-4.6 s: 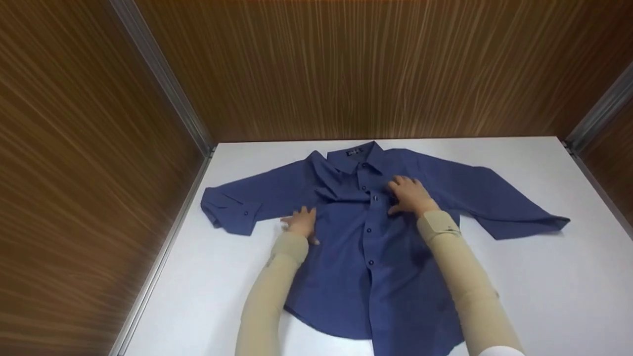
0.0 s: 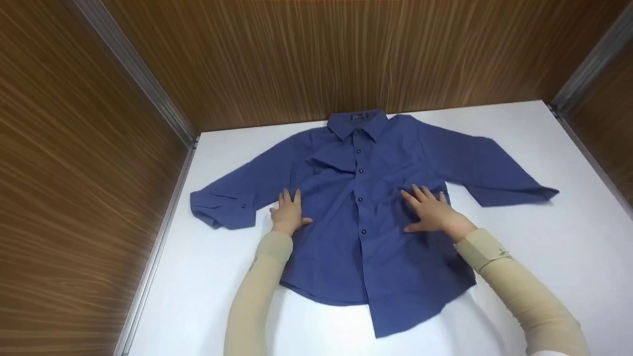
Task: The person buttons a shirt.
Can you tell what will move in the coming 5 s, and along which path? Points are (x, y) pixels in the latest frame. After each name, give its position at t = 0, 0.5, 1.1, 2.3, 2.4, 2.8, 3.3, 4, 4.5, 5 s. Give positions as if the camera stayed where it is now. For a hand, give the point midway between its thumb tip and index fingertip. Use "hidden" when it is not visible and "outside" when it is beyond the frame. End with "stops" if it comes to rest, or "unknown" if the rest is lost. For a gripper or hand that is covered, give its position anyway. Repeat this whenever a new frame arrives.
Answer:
blue button-up shirt: (367, 207) (368, 208) (368, 208) (370, 215) (370, 216) (370, 217) (372, 219) stops
left hand: (312, 202) (313, 241) (294, 270) (316, 292) (315, 292) (313, 283) (328, 294) (370, 312) (378, 328) unknown
right hand: (407, 208) (425, 229) (466, 271) (433, 307) (433, 309) (445, 285) (473, 275) (457, 274) (415, 273) (397, 307)

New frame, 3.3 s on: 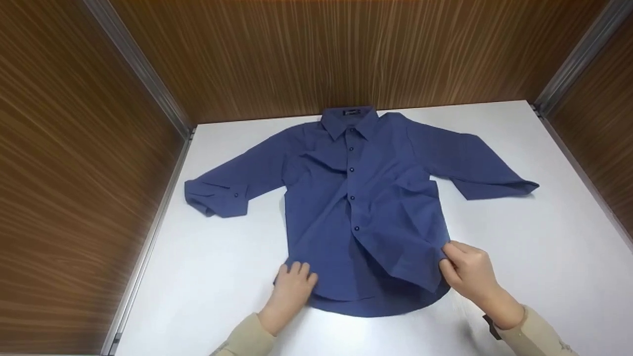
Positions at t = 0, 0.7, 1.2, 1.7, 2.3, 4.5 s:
left hand: (316, 278) (356, 295) (364, 311) unknown
right hand: (452, 256) (437, 253) (397, 253) (380, 286) (425, 281) unknown

